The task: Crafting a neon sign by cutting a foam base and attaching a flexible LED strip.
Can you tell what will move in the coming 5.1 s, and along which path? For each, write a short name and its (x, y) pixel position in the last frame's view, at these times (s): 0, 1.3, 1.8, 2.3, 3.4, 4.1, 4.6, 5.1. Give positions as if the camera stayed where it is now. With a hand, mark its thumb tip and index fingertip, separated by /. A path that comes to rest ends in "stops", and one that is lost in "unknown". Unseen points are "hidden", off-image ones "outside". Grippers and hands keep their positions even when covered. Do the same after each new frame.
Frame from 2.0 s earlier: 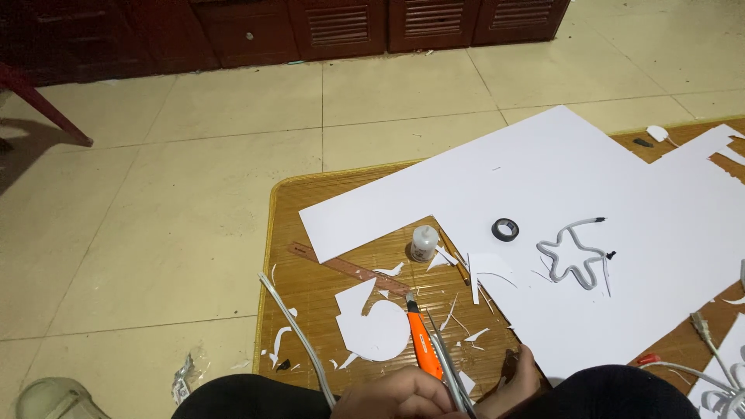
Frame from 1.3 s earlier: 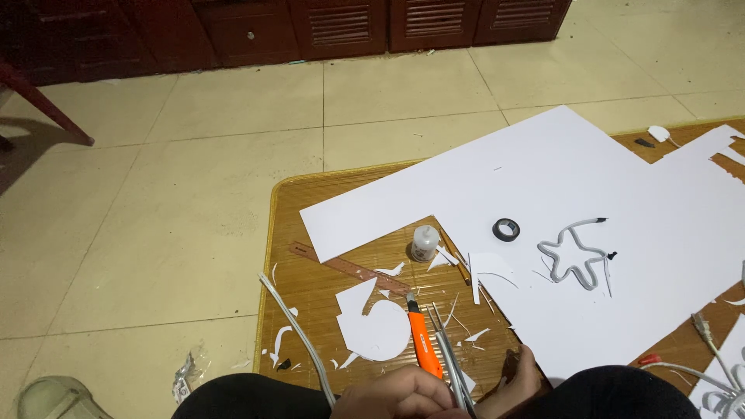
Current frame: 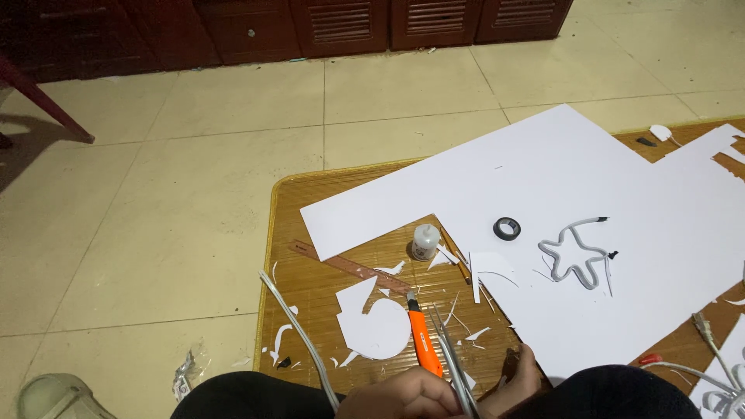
flexible white LED strip: (313, 355) (292, 370) (273, 376) outside (366, 358) (369, 367) (337, 358) (352, 314)
orange-handled scissors: (454, 358) hidden hidden (474, 362) (455, 295) stops
orange utility knife: (421, 336) (421, 336) (421, 336) (421, 336) (421, 336) (421, 336) (431, 317) (432, 306)
left hand: outside/(449, 410) (422, 397)/(431, 392) (413, 385)/(416, 381) (397, 350)/(393, 364) (361, 277)/(361, 274) (383, 352)/(379, 338) (371, 348)/(367, 351) (349, 328)/(357, 325)

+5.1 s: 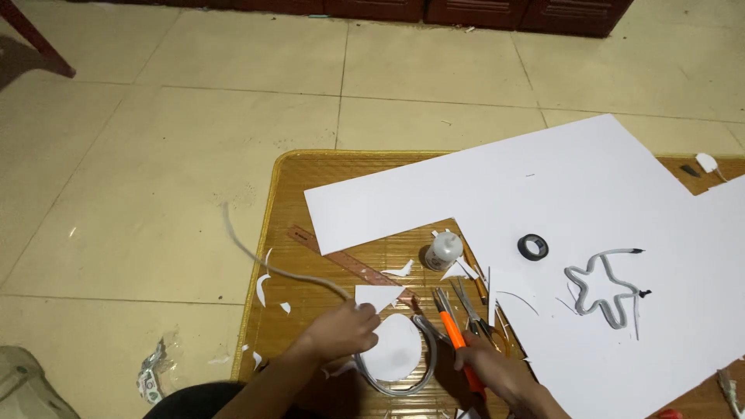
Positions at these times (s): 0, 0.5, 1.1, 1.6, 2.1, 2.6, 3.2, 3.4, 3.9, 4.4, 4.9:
flexible white LED strip: (355, 320) (351, 339) (363, 322) (367, 327) (366, 334) stops
orange utility knife: (455, 336) (423, 340) (410, 361) (392, 386) (386, 387) (384, 389) (382, 387) (381, 388) (375, 384) (374, 376) (375, 374)
small white foam cutout: (388, 335) (378, 328) (398, 323) stops
left hand: (349, 335)/(359, 334) (343, 314)/(338, 315) (364, 314)/(357, 316) (366, 317)/(359, 319) stops
right hand: (461, 364)/(459, 345) (417, 354)/(417, 352) (408, 376)/(406, 336) (398, 395)/(388, 350) (390, 389)/(384, 349) (384, 392)/(383, 351) (380, 393)/(380, 349) (380, 393)/(380, 348) (379, 391)/(379, 354) (388, 382)/(380, 349) (389, 378)/(382, 351)

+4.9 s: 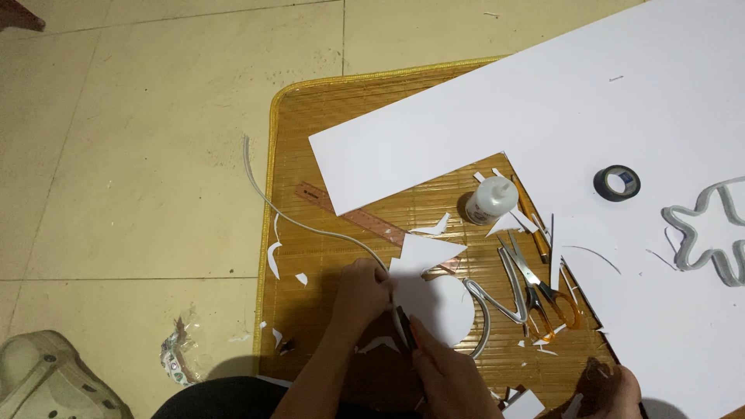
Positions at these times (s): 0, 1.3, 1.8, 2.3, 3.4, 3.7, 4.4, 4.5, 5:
orange utility knife: (409, 336) (410, 334) (409, 333) (410, 334) (413, 339) (413, 339) (435, 329) (429, 332) (419, 337)
right hand: (421, 359)/(412, 323) (418, 361)/(414, 321) (416, 362)/(413, 321) (419, 360)/(410, 319) (419, 353)/(398, 332) (423, 360)/(400, 333) (448, 348)/(432, 317) (442, 349)/(426, 320) (432, 354)/(418, 324)

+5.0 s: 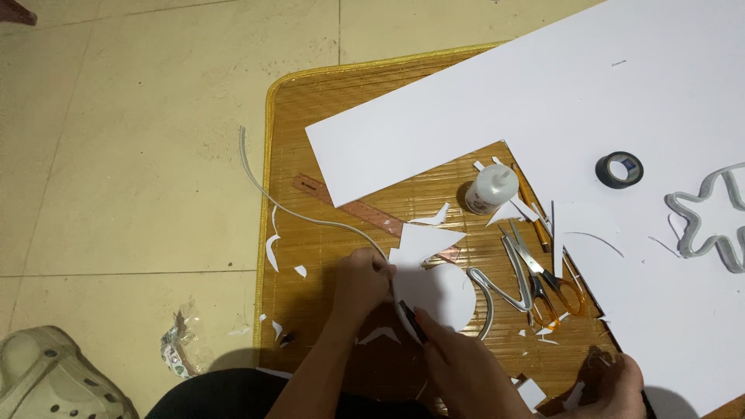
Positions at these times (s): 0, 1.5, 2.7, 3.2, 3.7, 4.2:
orange utility knife: (419, 331) (417, 330) (414, 329) (419, 332) (421, 332) (439, 329)
right hand: (432, 348)/(419, 318) (428, 346)/(418, 315) (424, 351)/(408, 315) (429, 352)/(403, 324) (432, 355)/(410, 323) (458, 347)/(434, 317)

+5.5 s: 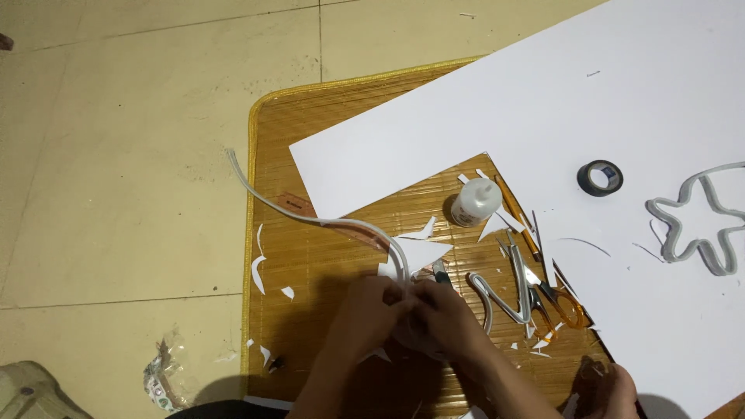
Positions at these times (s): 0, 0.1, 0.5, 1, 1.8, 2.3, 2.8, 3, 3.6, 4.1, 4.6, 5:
left hand: (411, 306)/(399, 308) (412, 310)/(399, 312) (403, 318)/(407, 315) (400, 320)/(402, 318) (398, 314)/(399, 315) (398, 316)/(398, 314) (403, 310)/(398, 312) (404, 312)/(399, 313) (404, 311)/(401, 310) stops
right hand: (412, 305)/(398, 302) (412, 305)/(396, 303) (412, 304)/(402, 301) (412, 311)/(402, 301) (412, 302)/(405, 302) (413, 300)/(410, 297) (413, 298)/(406, 298) (414, 294)/(405, 297) (418, 293)/(409, 298) (419, 290)/(415, 299) (411, 305)/(404, 300) (411, 306)/(405, 302)

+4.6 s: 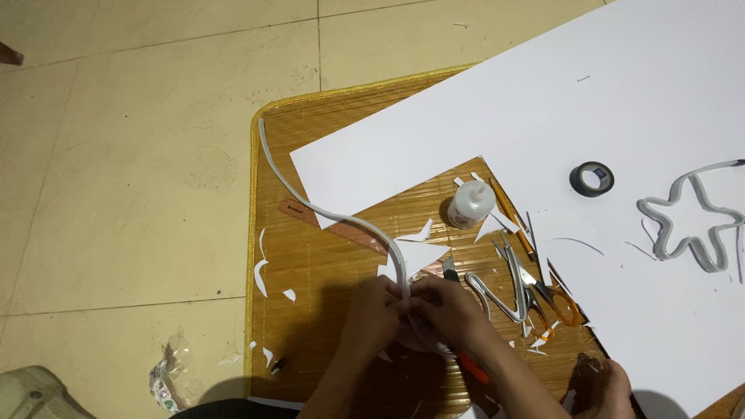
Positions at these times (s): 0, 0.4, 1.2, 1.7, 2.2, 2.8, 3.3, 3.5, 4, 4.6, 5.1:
flexible white LED strip: (404, 291) (404, 290) (398, 285) (397, 288) (393, 297) (385, 315) (378, 340) (372, 337) (380, 345) (396, 349) (413, 357)
orange utility knife: (463, 349) (463, 349) (463, 349) (463, 349) (467, 337) (533, 303) (581, 290) (573, 297) (538, 313) (546, 324) (566, 330)
left hand: (411, 307)/(404, 305) (407, 308)/(401, 305) (405, 309)/(397, 308) (398, 303)/(401, 296) (393, 306)/(390, 307) (391, 336)/(386, 332) (378, 357)/(384, 354) (377, 342)/(375, 343) (375, 356)/(387, 359) (398, 358)/(396, 345) (426, 370)/(419, 358)
right hand: (412, 306)/(405, 301) (412, 307)/(407, 304) (425, 296)/(423, 302) (430, 296)/(422, 293) (445, 287)/(445, 277) (531, 319)/(533, 263) (568, 306)/(580, 267) (559, 305)/(568, 278) (517, 313)/(520, 313) (505, 320)/(504, 319) (521, 304)/(505, 295)

